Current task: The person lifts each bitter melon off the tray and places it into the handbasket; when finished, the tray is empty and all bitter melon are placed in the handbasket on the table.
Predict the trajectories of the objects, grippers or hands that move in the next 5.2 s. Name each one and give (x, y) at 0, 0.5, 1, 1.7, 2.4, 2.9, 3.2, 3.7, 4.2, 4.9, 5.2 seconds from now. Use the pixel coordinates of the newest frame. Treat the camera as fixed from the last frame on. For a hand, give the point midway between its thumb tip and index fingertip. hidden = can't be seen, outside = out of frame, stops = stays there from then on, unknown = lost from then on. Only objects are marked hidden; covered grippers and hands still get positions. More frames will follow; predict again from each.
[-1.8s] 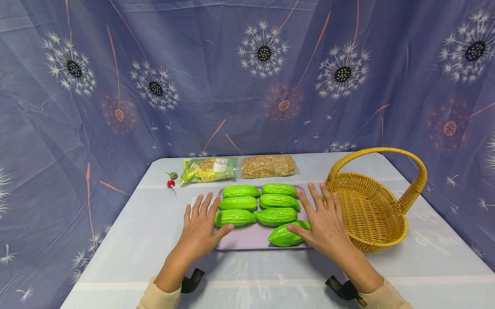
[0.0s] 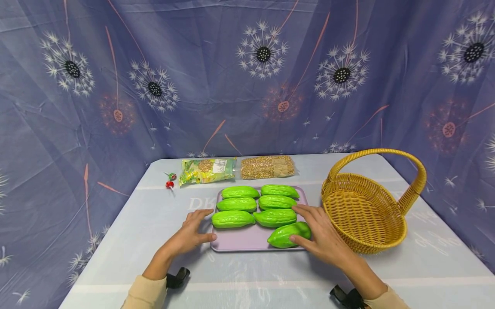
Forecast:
green bitter melon: (289, 235) (289, 235) (289, 235) (290, 235) (290, 236) (289, 236) (289, 236) (288, 234) (287, 236) (291, 232) (299, 226)
right hand: (293, 225) (294, 229) (296, 231) (297, 235) (297, 233) (296, 234) (293, 238) (292, 239) (291, 241) (296, 236) (304, 230)

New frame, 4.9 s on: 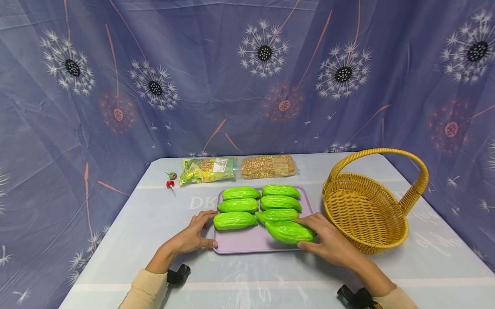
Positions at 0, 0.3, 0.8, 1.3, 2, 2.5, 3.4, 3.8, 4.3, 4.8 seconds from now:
green bitter melon: (292, 232) (300, 226) (320, 217) (345, 215) (359, 221) (363, 230) (364, 232) stops
right hand: (297, 236) (305, 230) (329, 220) (352, 217) (368, 223) (368, 228) stops

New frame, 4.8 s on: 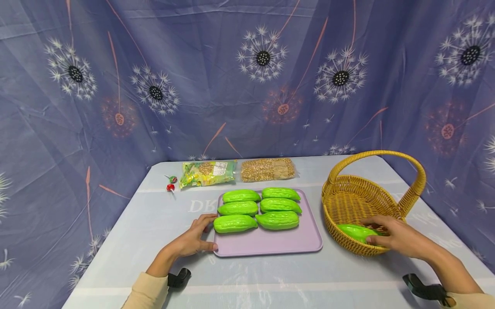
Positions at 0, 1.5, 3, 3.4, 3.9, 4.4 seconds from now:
right hand: (365, 232) (336, 218) (287, 223) (283, 224) stops

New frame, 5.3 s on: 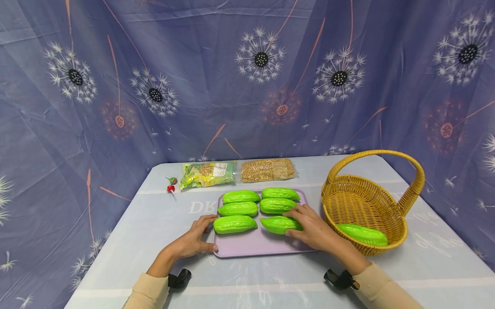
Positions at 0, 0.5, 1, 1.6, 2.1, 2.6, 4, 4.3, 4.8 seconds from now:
green bitter melon: (282, 225) (295, 226) (318, 220) (347, 217) (355, 212) (361, 211) (351, 214) stops
right hand: (285, 226) (299, 228) (321, 223) (352, 220) (361, 214) (367, 212) (357, 215) stops

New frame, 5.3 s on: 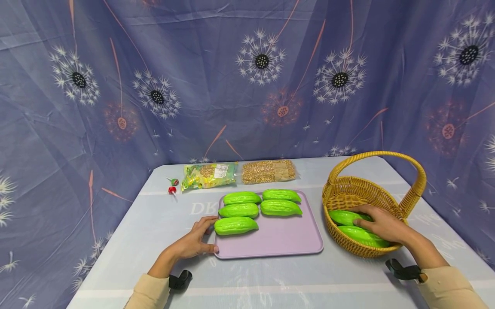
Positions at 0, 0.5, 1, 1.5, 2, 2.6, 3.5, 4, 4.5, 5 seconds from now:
right hand: (354, 217) (354, 216) (351, 210) (337, 209) (312, 210) (290, 210) (281, 208) stops

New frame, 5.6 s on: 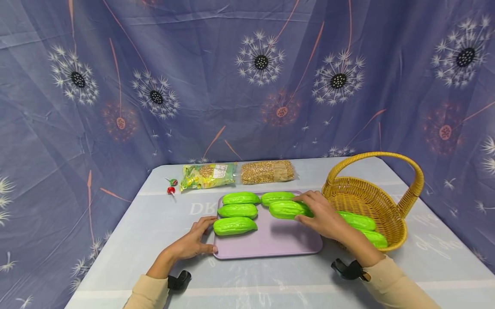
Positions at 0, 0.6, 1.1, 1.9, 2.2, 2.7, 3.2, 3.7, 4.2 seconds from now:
green bitter melon: (291, 209) (316, 204) (335, 203) (353, 200) (354, 197) (354, 194) (351, 191) (347, 200) (346, 204)
right hand: (295, 210) (322, 205) (340, 204) (360, 200) (361, 197) (360, 193) (355, 191) (352, 199) (350, 204)

